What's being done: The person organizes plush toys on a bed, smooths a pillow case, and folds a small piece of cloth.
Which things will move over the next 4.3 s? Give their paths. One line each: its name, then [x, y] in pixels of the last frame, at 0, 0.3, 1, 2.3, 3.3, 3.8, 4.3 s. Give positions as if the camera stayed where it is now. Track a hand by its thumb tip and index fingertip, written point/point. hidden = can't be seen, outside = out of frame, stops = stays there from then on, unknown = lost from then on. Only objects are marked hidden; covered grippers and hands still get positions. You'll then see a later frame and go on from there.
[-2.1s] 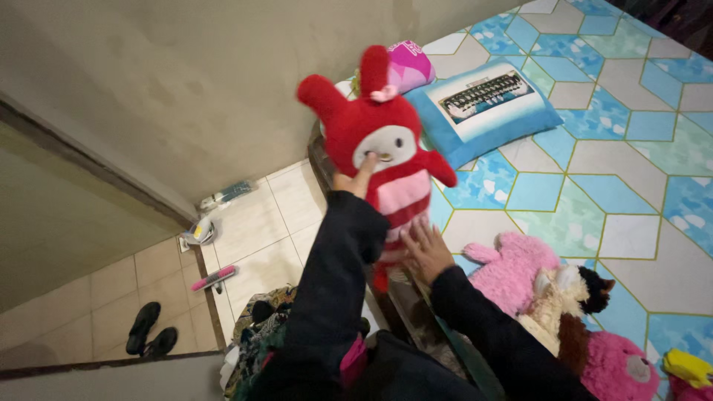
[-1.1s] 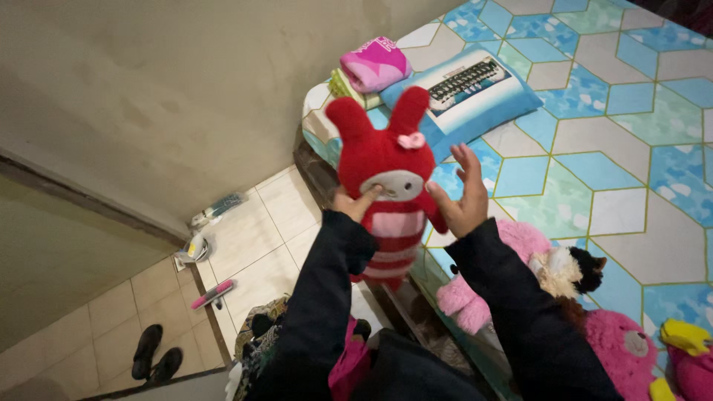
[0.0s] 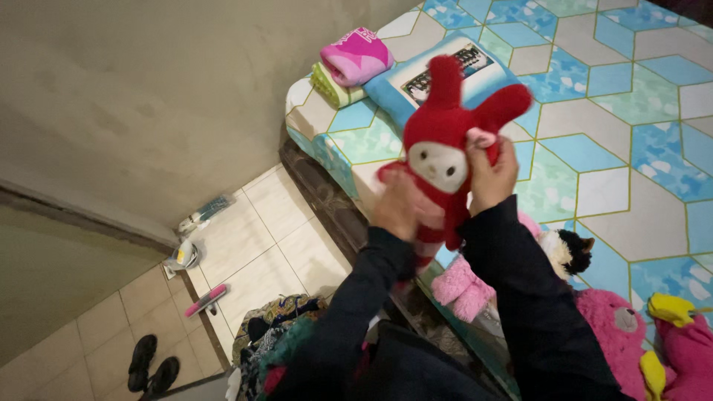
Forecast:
red striped bunny plush: [437, 189] [447, 173] [405, 188] [490, 212] stops
fluffy hot pink teddy bear: [615, 340] [615, 340] [615, 340] [615, 340] [615, 340] [635, 342] [571, 269]
left hand: [414, 215]/[410, 191] [390, 222]/[356, 189] [378, 206]/[383, 206] [472, 216]/[467, 204] [453, 293]/[450, 290] [481, 254]/[481, 250] [522, 255]/[527, 254]
right hand: [473, 145]/[480, 139] [507, 129]/[514, 127] [392, 250]/[388, 227] [531, 315]/[548, 308] [605, 377]/[637, 371] [631, 345]/[646, 337] [593, 321]/[599, 293]

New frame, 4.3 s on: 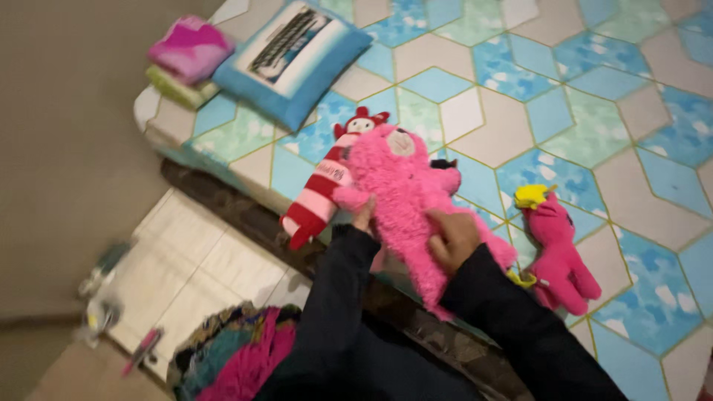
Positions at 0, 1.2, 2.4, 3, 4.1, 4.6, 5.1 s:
fluffy hot pink teddy bear: [407, 200] [185, 258] [261, 241] [254, 252] [209, 270] [240, 292] [272, 276]
left hand: [375, 201]/[388, 198] [192, 276]/[176, 268] [244, 269]/[207, 265] [215, 245]/[185, 242] [145, 251]/[126, 245] [174, 269]/[155, 263] [192, 259]/[161, 254]
right hand: [432, 240]/[428, 215] [223, 283]/[201, 252] [255, 217]/[251, 188] [252, 230]/[247, 192] [282, 266]/[265, 247] [323, 258]/[303, 239] [269, 236]/[262, 226]

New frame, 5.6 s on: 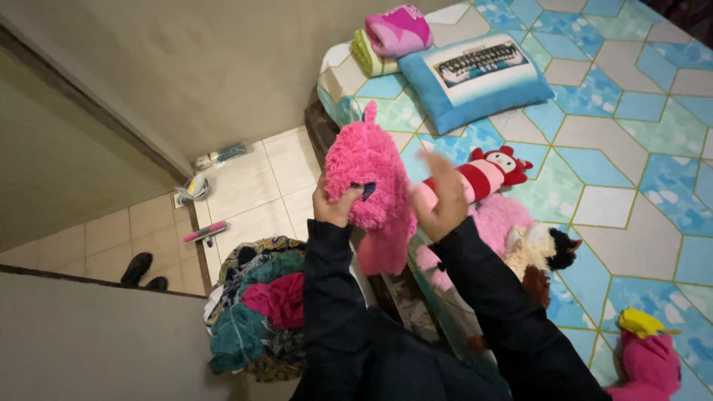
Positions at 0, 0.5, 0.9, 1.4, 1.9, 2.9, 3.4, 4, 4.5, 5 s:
fluffy hot pink teddy bear: [373, 189] [346, 192] [340, 200] [325, 208] [348, 197] [416, 190] [447, 213] [544, 210] stops
pink unicorn plush with yellow mane: [649, 363] [649, 363] [649, 363] [649, 363] [649, 363] [649, 363] [649, 363] [649, 363] outside outside
left hand: [357, 188]/[341, 162] [312, 200]/[309, 184] [306, 206]/[309, 191] [293, 213]/[296, 198] [310, 200]/[315, 180] [388, 228]/[378, 206] [436, 224]/[422, 193] [438, 247]/[440, 234] [496, 279]/[499, 271] [474, 276]/[476, 270]
right hand: [414, 188]/[421, 151] [427, 209]/[438, 191] [377, 226]/[381, 201] [374, 238]/[372, 212] [394, 227]/[408, 192] [426, 183]/[433, 164] [471, 205]/[481, 192] [583, 336]/[602, 346] [599, 389]/outside [578, 355]/[595, 345]

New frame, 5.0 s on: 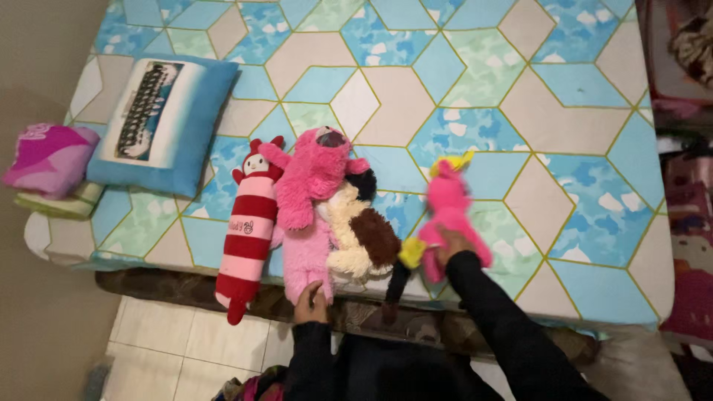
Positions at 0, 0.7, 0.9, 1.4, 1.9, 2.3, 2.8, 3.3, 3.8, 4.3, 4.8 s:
pink unicorn plush with yellow mane: [449, 214] [151, 343] [105, 400] outside outside outside outside outside outside outside outside
left hand: [321, 289]/[320, 280] [195, 327]/[176, 316] [165, 378]/[147, 367] outside outside outside outside outside outside outside/[124, 390] [158, 390]/[141, 372]
right hand: [435, 244]/[437, 223] [244, 386]/[194, 382] outside [232, 339]/[224, 328] [128, 394]/[121, 387] outside [115, 390]/[123, 380] outside outside outside outside

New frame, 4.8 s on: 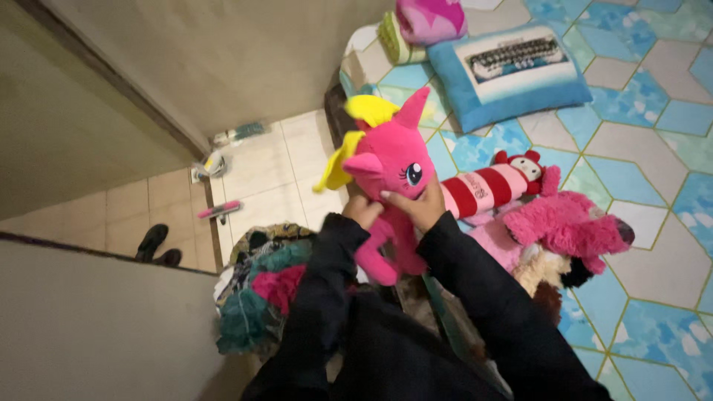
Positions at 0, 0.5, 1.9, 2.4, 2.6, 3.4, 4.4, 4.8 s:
pink unicorn plush with yellow mane: [392, 187] [402, 181] [448, 154] [435, 169] [428, 161] [417, 171] [378, 145] [391, 157]
left hand: [380, 206]/[381, 186] [369, 144]/[366, 124] [340, 152]/[314, 128] [391, 180]/[367, 136] [418, 166]/[371, 104] [410, 159]/[393, 114] [351, 99]/[350, 86] [351, 107]/[363, 103]
right hand: [389, 196]/[406, 159] [404, 175]/[418, 148] [463, 136]/[448, 118] [459, 160]/[456, 149] [450, 163]/[446, 154] [444, 160]/[445, 126] [421, 196]/[427, 205] [384, 208]/[416, 153]

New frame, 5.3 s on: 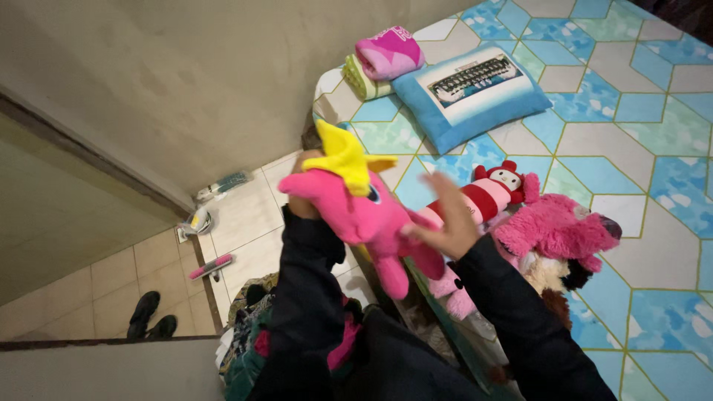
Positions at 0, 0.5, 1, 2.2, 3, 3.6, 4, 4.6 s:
pink unicorn plush with yellow mane: [368, 212] [399, 206] [377, 209] [364, 220] [468, 159] [430, 172] [423, 176] [431, 190]
left hand: [334, 166]/[345, 169] [381, 204]/[359, 169] [358, 195]/[341, 177] [332, 199]/[333, 186] [405, 219]/[388, 190] [427, 234]/[422, 209] [373, 218]/[377, 213] [311, 192]/[297, 165]
right hand: [405, 230]/[428, 173] [389, 238]/[412, 186] [401, 244]/[404, 210] [418, 257]/[424, 208] [461, 168]/[458, 166] [444, 167]/[424, 172] [440, 168]/[423, 171] [447, 181]/[432, 185]

